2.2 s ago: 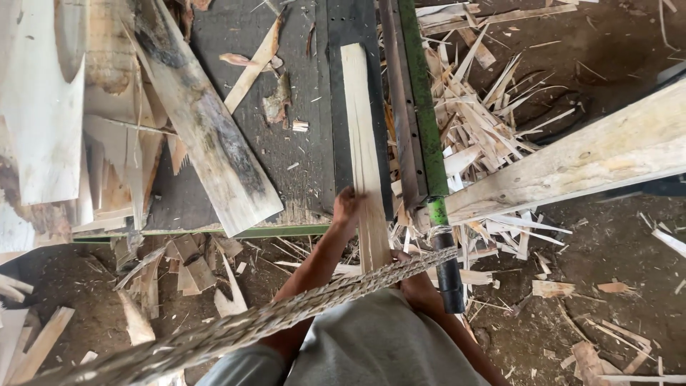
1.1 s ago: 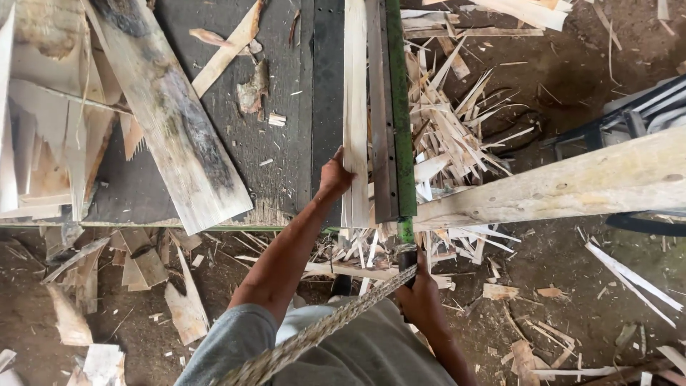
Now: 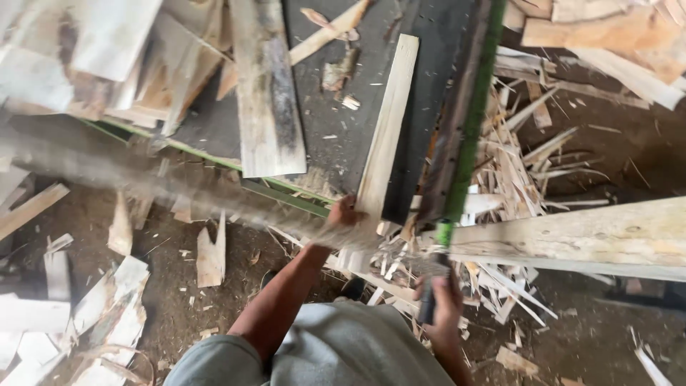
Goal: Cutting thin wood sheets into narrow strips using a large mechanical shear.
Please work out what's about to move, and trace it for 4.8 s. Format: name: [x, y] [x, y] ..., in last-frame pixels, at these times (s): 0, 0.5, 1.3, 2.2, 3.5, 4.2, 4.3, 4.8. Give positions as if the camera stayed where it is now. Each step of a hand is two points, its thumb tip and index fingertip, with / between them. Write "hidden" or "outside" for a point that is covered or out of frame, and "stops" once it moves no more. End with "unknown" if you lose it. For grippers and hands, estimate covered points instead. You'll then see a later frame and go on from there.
narrow pale wood strip: [386, 145] [266, 121] outside stops
green shear blade arm with black handle: [466, 113] [454, 125] stops
dark-stained wood sheet: [266, 86] [266, 86] [266, 86] [273, 84] [319, 172] [269, 192] [271, 201] [296, 202]
left hand: [364, 214]/[356, 197] [287, 221]/[278, 212] [187, 211]/[191, 209] [244, 189]/[248, 185] [274, 227]/[280, 214] [217, 260]/[231, 241] [220, 263]/[235, 245] [238, 246]/[248, 224]
right hand: [439, 279]/[436, 257] [325, 266]/[324, 262] [272, 175]/[279, 155] [292, 174]/[322, 160] [302, 251]/[302, 254] [253, 278]/[267, 261] [251, 282]/[266, 263] [297, 287]/[305, 269]

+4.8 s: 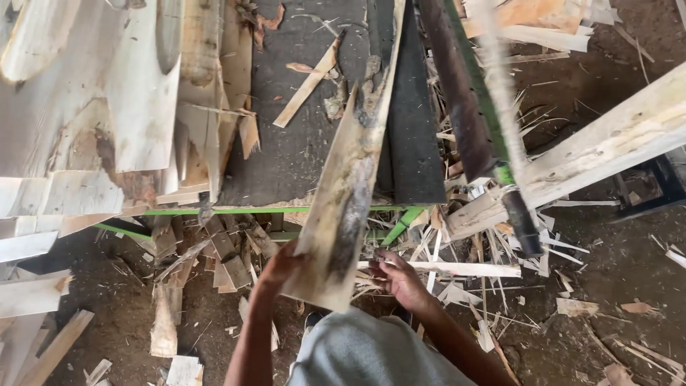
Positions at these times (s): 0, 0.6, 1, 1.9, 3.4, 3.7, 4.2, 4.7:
green shear blade arm with black handle: [463, 80] [463, 80] [463, 80] [470, 93] stops
dark-stained wood sheet: [343, 198] [326, 259] [332, 193] [338, 161] [394, 137] [398, 140] [411, 165] [413, 176]
left hand: [309, 256]/[307, 235] [269, 363]/[263, 341] [237, 270]/[182, 274] [261, 157]/[259, 163] [349, 222]/[350, 222] [360, 220]/[361, 216] [389, 225]/[392, 221] [404, 240]/[399, 233]
right hand: [382, 264]/[377, 251] [355, 240]/[353, 239] [372, 196]/[370, 199] [492, 226]/[491, 197] [496, 207]/[499, 191] [538, 225]/[494, 205] [433, 244]/[446, 237] [444, 245]/[452, 239]

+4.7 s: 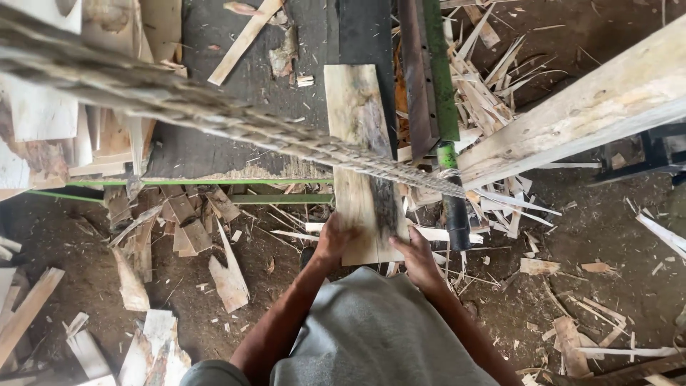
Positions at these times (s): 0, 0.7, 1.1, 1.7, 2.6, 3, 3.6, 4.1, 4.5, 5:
green shear blade arm with black handle: [427, 64] [431, 54] [421, 51] [414, 69] [425, 57] stops
dark-stained wood sheet: [362, 161] [378, 95] [375, 84] [367, 85] [352, 147] [361, 143] [355, 147] [381, 131] [374, 153] [377, 157]
left hand: [356, 227]/[353, 218] [369, 151]/[352, 137] [366, 138]/[356, 128] [356, 141]/[350, 132] [332, 171]/[334, 171] [322, 162]/[334, 160] [342, 183]/[347, 175] [368, 191]/[356, 197] [352, 173]/[356, 166] [364, 194]/[349, 167]
right hand: [392, 236]/[408, 227] [438, 218]/[452, 187] [431, 220]/[447, 190] [415, 231]/[432, 211] [382, 234]/[381, 219] [384, 237]/[384, 219] [378, 219]/[401, 191] [392, 222]/[400, 203] [387, 220]/[405, 203] [390, 225]/[407, 207]

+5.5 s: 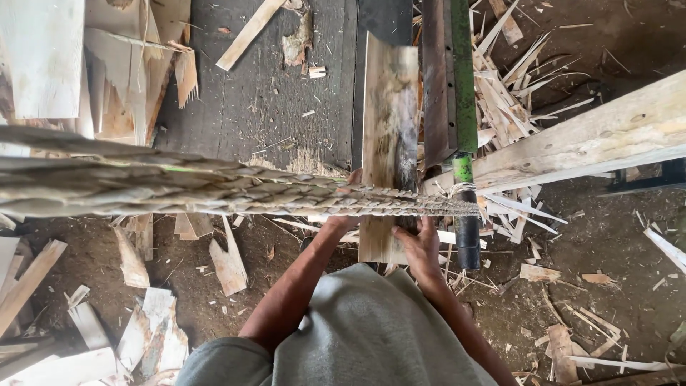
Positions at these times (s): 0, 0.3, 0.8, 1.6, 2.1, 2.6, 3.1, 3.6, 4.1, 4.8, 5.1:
dark-stained wood sheet: [389, 148] [386, 153] [366, 164] [220, 158] [90, 243] outside outside outside outside outside hidden
left hand: [346, 192]/[361, 172] [370, 204]/[375, 207] [332, 176]/[330, 163] [211, 243]/[189, 223] [57, 321]/[42, 316] outside outside outside outside outside outside/[9, 375]
right hand: [395, 229]/[422, 211] [395, 227]/[427, 207] [393, 240]/[407, 209] [271, 219]/[264, 207] [140, 268]/[131, 261] outside outside outside outside outside [0, 332]/outside

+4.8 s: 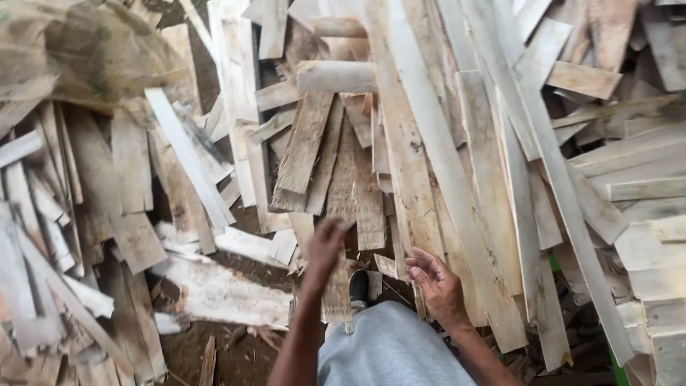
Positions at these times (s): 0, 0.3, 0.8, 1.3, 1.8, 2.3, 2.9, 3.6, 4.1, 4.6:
bunch of long wood strips: [439, 172] [430, 179] [398, 155] [420, 165] [423, 134] [398, 29] stops
stack of brown wood strips: hidden hidden hidden hidden [478, 322] [478, 322] [422, 305] [393, 289] [397, 250] [390, 253]
grey wood strip with frayed end: hidden hidden hidden hidden [621, 331] [621, 331] [549, 302] [501, 295] [512, 266] [542, 290]
left hand: [345, 226]/[341, 218] [434, 294]/[426, 289] [456, 302]/[456, 301] [457, 310]/[457, 304] [431, 231]/[430, 237] [406, 293]/[378, 279] [394, 298]/[390, 295] [381, 282]/[377, 290] [391, 275]/[390, 273] [415, 349]/[417, 334]
right hand: [413, 270]/[412, 252] [492, 309]/[526, 289] [545, 317]/[531, 321] [524, 303]/[520, 290] [498, 218]/[511, 217] [539, 308]/[555, 305] [497, 263]/[501, 256] [433, 239]/[445, 236] [467, 268]/[465, 264] [471, 300]/[481, 286]

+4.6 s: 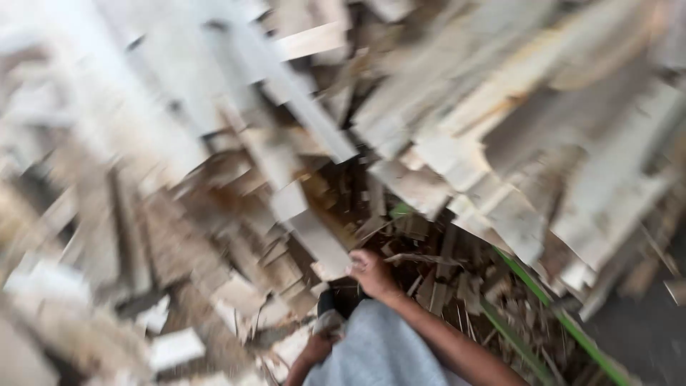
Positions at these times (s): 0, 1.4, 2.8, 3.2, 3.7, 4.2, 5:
wide notched wood sheet: [595, 150] [595, 150] [638, 150] [612, 176] [670, 268] outside [651, 268]
left hand: [342, 335]/[341, 322] [458, 159]/[436, 143] [477, 163]/[472, 169] [498, 130]/[498, 108] [496, 132]/[496, 111] [498, 150]/[496, 137] [505, 295]/[500, 284]
right hand: [347, 268]/[351, 254] [541, 276]/[552, 272] [607, 297]/[610, 301] [592, 319]/[606, 333] outside outside outside

